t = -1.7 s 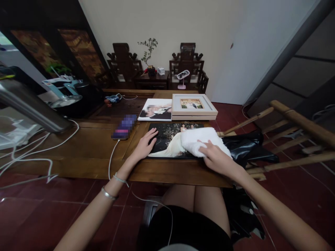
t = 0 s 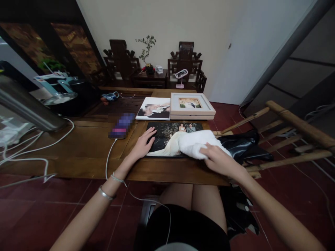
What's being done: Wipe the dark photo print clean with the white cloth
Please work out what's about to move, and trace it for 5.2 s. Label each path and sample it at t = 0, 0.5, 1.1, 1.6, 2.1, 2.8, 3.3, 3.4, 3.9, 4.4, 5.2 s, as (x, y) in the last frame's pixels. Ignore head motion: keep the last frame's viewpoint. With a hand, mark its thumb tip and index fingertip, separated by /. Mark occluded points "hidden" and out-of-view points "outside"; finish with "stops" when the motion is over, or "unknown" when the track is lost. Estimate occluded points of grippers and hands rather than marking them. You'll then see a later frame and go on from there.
white cloth: (202, 144) (192, 122) (200, 155) (185, 126) (188, 136) (182, 134) (179, 124) (179, 130) (180, 153) (173, 122) (176, 153)
right hand: (209, 158)/(201, 160) (196, 126)/(190, 126) (206, 177)/(191, 172) (187, 134)/(182, 135) (190, 148)/(181, 148) (183, 144)/(174, 142) (178, 131)/(171, 130) (179, 139)/(170, 137) (176, 169)/(168, 168) (171, 129)/(163, 127) (175, 172)/(167, 172)

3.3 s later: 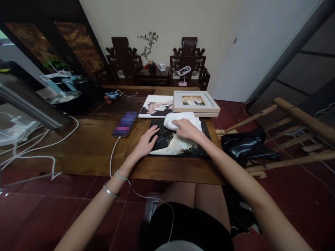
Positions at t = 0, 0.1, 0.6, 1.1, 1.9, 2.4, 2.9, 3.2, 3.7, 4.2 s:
white cloth: (182, 122) (183, 128) (183, 152) (176, 120) (179, 152) (177, 129) (178, 148) (186, 128) (166, 121) (202, 127)
left hand: (158, 135)/(160, 129) (158, 135)/(161, 129) (158, 135)/(161, 129) (157, 134)/(159, 126) (157, 135)/(160, 128) (154, 131)/(157, 123) (158, 133)/(161, 127) (161, 136)/(162, 129) stops
right hand: (181, 129)/(174, 128) (182, 137)/(173, 136) (180, 168)/(171, 167) (174, 128)/(166, 125) (178, 171)/(170, 170) (172, 139)/(163, 135) (181, 164)/(172, 166) (186, 137)/(178, 137) (159, 125)/(154, 123) (205, 138)/(198, 139)

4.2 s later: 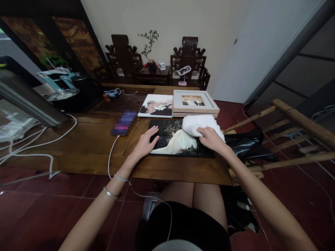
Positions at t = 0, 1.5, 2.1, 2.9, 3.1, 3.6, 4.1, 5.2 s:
white cloth: (202, 127) (204, 139) (202, 136) (204, 142) (208, 158) (195, 127) (193, 136) (186, 121)
right hand: (204, 138)/(198, 139) (210, 153)/(201, 155) (207, 147)/(200, 150) (209, 158)/(198, 157) (217, 180)/(202, 180) (199, 137)/(193, 139) (192, 152)/(181, 147) (185, 130)/(179, 130)

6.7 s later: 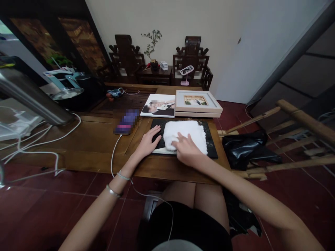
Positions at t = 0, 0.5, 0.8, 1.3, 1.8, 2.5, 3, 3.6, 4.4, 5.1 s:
white cloth: (185, 137) (181, 139) (180, 120) (179, 141) (188, 136) (170, 147) (183, 129) (175, 122) (203, 145) (206, 141)
left hand: (162, 136)/(163, 129) (159, 134)/(161, 127) (159, 135)/(161, 128) (158, 135)/(162, 128) (159, 135)/(162, 128) (150, 129)/(157, 121) (161, 137)/(162, 127) (161, 137)/(162, 128) (161, 136)/(162, 129) (159, 135)/(161, 127)
right hand: (180, 150)/(171, 147) (177, 151)/(170, 148) (176, 127)/(169, 125) (173, 155)/(165, 153) (190, 149)/(182, 149) (173, 164)/(163, 167) (186, 139)/(180, 140) (177, 126)/(169, 126) (207, 164)/(197, 163) (206, 159)/(198, 159)

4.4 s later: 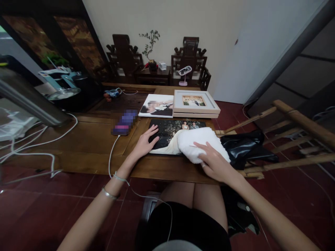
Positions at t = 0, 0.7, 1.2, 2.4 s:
white cloth: (202, 145) (204, 141) (201, 137) (201, 139)
right hand: (205, 164)/(195, 163) (205, 159)/(197, 159) (202, 151)/(196, 150) (202, 155)/(195, 154)

